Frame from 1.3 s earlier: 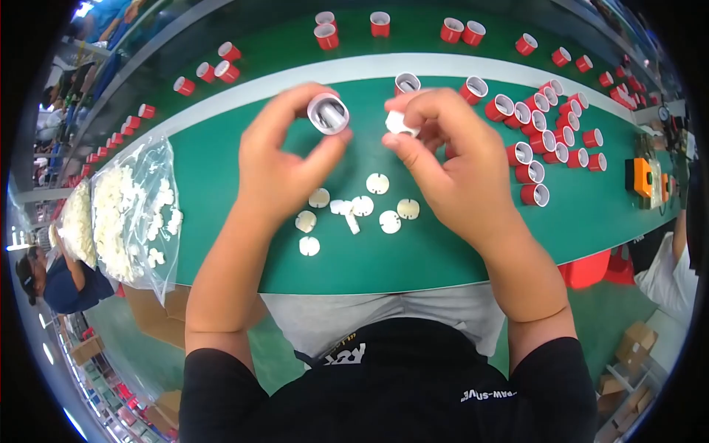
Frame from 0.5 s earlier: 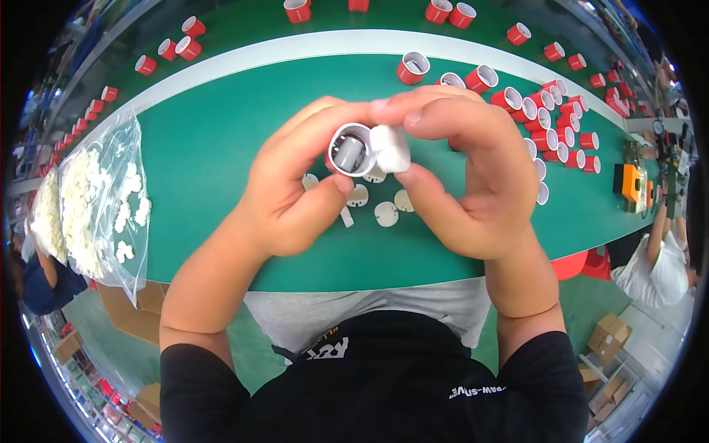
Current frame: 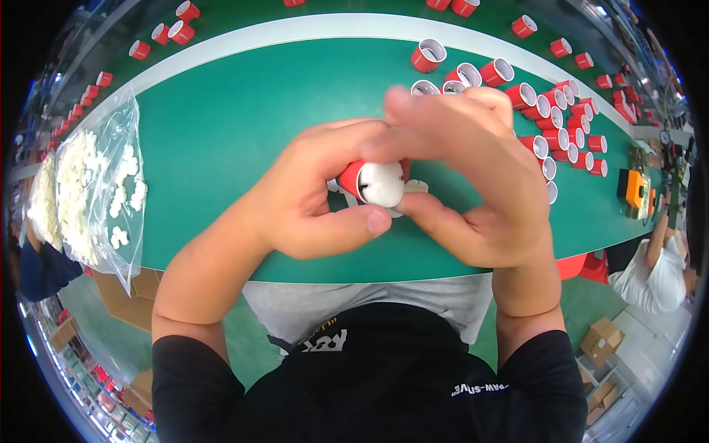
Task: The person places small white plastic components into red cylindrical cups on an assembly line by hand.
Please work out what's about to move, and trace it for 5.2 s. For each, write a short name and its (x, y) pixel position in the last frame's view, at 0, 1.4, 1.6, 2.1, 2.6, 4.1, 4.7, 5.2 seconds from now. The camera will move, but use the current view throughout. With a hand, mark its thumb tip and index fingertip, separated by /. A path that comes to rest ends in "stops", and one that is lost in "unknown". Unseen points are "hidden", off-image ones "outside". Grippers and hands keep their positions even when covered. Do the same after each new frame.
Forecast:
red cylindrical cup: (366, 181) (363, 174) (364, 168) (345, 149) (291, 112) (396, 123) outside outside
white plastic disc: (381, 184) (367, 178) (367, 172) (353, 150) (308, 112) hidden outside hidden
left hand: (383, 223)/(409, 167) (371, 192)/(399, 166) (370, 181)/(398, 164) (354, 150)/(366, 151) (308, 113)/(317, 100) (398, 132)/(416, 119) outside (252, 13)/outside
right hand: (409, 195)/(386, 113) (378, 198)/(387, 179) (377, 197)/(387, 170) (421, 177)/(423, 146) (381, 207)/(379, 185) (403, 150)/(397, 111) (370, 162)/(377, 125) (396, 166)/(390, 149)

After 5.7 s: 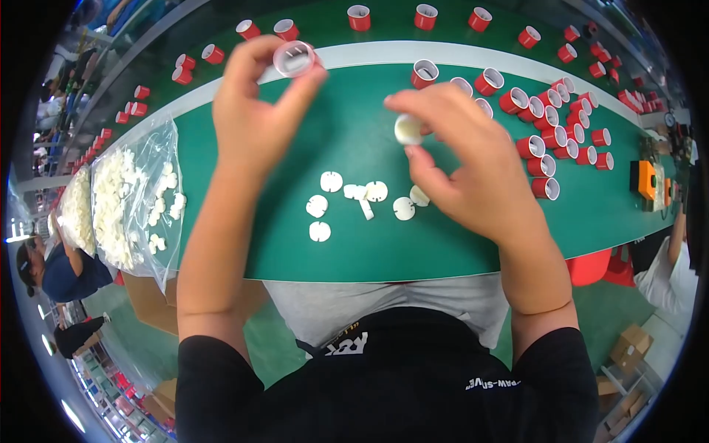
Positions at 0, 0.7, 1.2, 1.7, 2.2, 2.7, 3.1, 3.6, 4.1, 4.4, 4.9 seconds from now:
red cylindrical cup: (295, 60) (384, 160) (362, 150) (376, 166) (379, 165) (378, 163) (382, 153) (391, 140) (272, 17) (268, 28) (272, 28)
red cylindrical cup: (425, 17) (425, 17) (425, 17) (425, 17) (425, 17) (425, 17) (425, 17) (425, 17) (425, 17) (425, 17) (307, 22)
white plastic disc: (408, 130) (414, 145) (396, 152) (392, 158) (387, 158) (388, 156) (393, 149) (401, 139) (273, 15) (267, 25) hidden
white plastic disc: (420, 195) (420, 195) (420, 195) (420, 195) (420, 195) (420, 195) (420, 195) (420, 195) (420, 195) (420, 195) (434, 185)
left hand: (319, 74)/(288, 49) (400, 164)/(362, 136) (387, 158)/(339, 126) (402, 171)/(362, 136) (405, 170)/(370, 134) (404, 170)/(374, 137) (395, 158)/(378, 130) (396, 154)/(389, 121) (286, 16)/(266, 10) (277, 33)/(264, 19) (298, 33)/(283, 15)
right hand: (420, 152)/(394, 108) (410, 153)/(404, 127) (401, 187)/(403, 139) (400, 183)/(409, 149) (394, 185)/(396, 150) (386, 197)/(388, 153) (393, 193)/(396, 149) (392, 187)/(403, 140) (399, 175)/(401, 143) (415, 151)/(413, 133) (441, 195)/(424, 175)

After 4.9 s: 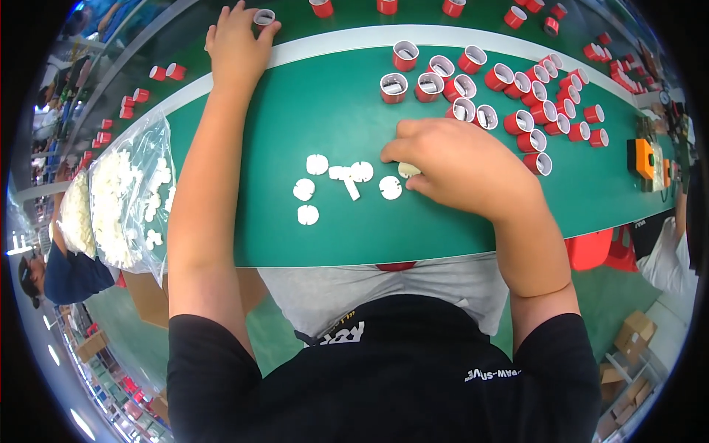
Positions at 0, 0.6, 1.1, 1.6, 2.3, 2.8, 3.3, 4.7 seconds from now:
red cylindrical cup: (205, 41) (134, 90) stops
red cylindrical cup: (264, 20) (364, 134) (341, 122) (370, 129) (354, 125) (343, 122) (345, 121) (353, 113)
white plastic disc: (409, 168) (394, 104) (382, 127) (380, 130) (373, 132) (367, 128) (374, 133) (360, 122)
left hand: (273, 25)/(256, 9) (391, 141)/(374, 110) (386, 137)/(363, 108) (399, 156)/(385, 100) (384, 145)/(373, 95) (378, 143)/(367, 98) (383, 143)/(370, 97) (365, 134)/(355, 97)
right hand: (416, 179)/(398, 159) (395, 129)/(396, 101) (400, 151)/(394, 119) (370, 172)/(390, 121) (375, 162)/(372, 131) (376, 169)/(363, 133) (366, 156)/(375, 120) (373, 156)/(364, 125)

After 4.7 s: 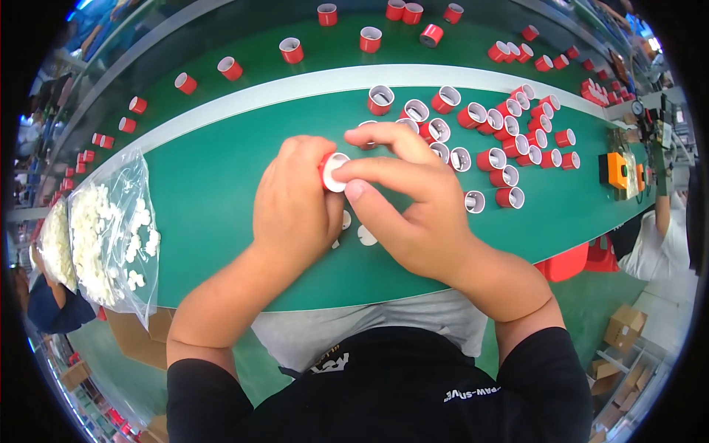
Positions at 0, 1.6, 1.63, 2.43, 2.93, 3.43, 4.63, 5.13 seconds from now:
red cylindrical cup: (333, 172) (123, 115) stops
red cylindrical cup: (291, 50) (291, 50) (291, 50) (323, 144) (335, 175) (347, 175) (333, 194) (312, 175)
white plastic disc: (367, 234) (367, 234) (367, 234) (387, 138) (366, 166) (357, 181) (341, 195) (318, 175)
left hand: (341, 181)/(332, 145) (214, 64)/(198, 46) (218, 64)/(201, 44) (328, 151)/(319, 103) (369, 202)/(349, 150) (376, 224)/(359, 153) (335, 193)/(351, 184) (317, 176)/(330, 169)
right hand: (350, 206)/(341, 175) (358, 200)/(362, 186) (364, 204)/(368, 190) (377, 166)/(387, 121) (373, 188)/(381, 156) (368, 206)/(372, 180) (375, 218)/(382, 192) (371, 221)/(375, 196)

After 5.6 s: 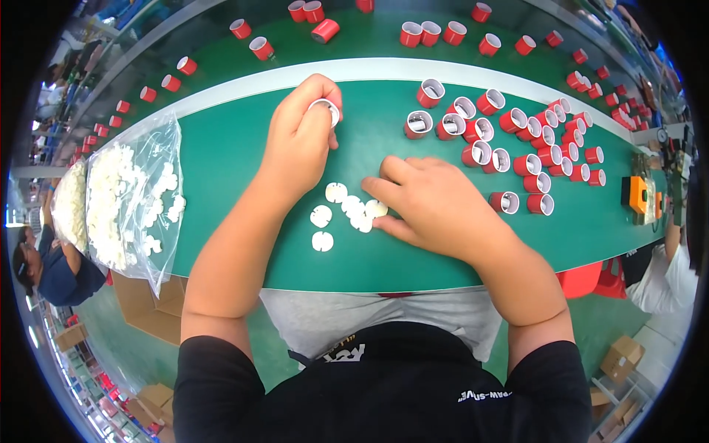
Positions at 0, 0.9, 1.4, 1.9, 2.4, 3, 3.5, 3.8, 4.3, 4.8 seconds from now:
red cylindrical cup: (323, 114) (266, 48) (159, 89) stops
red cylindrical cup: (411, 33) (411, 33) (314, 19) (290, 125) (355, 152) (358, 160) (350, 164) (352, 166) (355, 174) (354, 168)
white plastic disc: (376, 208) (383, 207) (387, 206) (405, 131) (389, 159) (373, 162) (366, 161) (368, 161) (369, 169) (366, 166)
left hand: (323, 109)/(338, 110) (285, 45)/(263, 26) (361, 23)/(343, 11) (363, 126)/(344, 90) (379, 174)/(367, 130) (371, 176)/(376, 136) (372, 178)/(373, 137) (374, 188)/(371, 140) (370, 197)/(378, 147) (366, 185)/(379, 143)
right hand: (387, 217)/(377, 191) (391, 199)/(382, 189) (397, 211)/(384, 194) (419, 140)/(424, 126) (373, 192)/(399, 154) (374, 185)/(389, 161) (363, 191)/(375, 163) (365, 205)/(372, 168) (370, 199)/(377, 179) (370, 199)/(373, 160)

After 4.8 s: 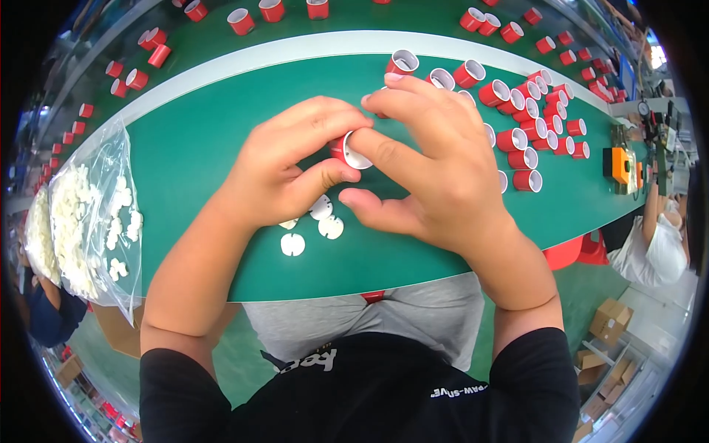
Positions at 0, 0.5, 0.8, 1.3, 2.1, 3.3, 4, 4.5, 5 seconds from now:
red cylindrical cup: (352, 148) (358, 149) (303, 77) (151, 62) (119, 90) stops
red cylindrical cup: (240, 21) (240, 21) (240, 21) (240, 21) (189, 27) (354, 155) (353, 168) (351, 174) (338, 171)
white plastic disc: (358, 150) (368, 150) (314, 77) hidden hidden hidden hidden hidden hidden
white plastic disc: (330, 227) (330, 227) (330, 227) (330, 227) (325, 191) (371, 159) (355, 173) (354, 180) (342, 176)
left hand: (357, 172)/(370, 123) (363, 175)/(368, 128) (310, 97)/(304, 59) (182, 54)/(162, 53) (194, 32)/(172, 28) (354, 186)/(371, 147) (371, 198)/(370, 153) (370, 198)/(373, 156) (341, 175)/(353, 169)
right hand: (363, 187)/(367, 141) (368, 187)/(373, 148) (365, 163)/(362, 114) (336, 235)/(310, 203) (336, 201)/(320, 183) (378, 159)/(377, 135) (366, 174)/(375, 154) (356, 171)/(370, 148) (364, 173)/(367, 141)

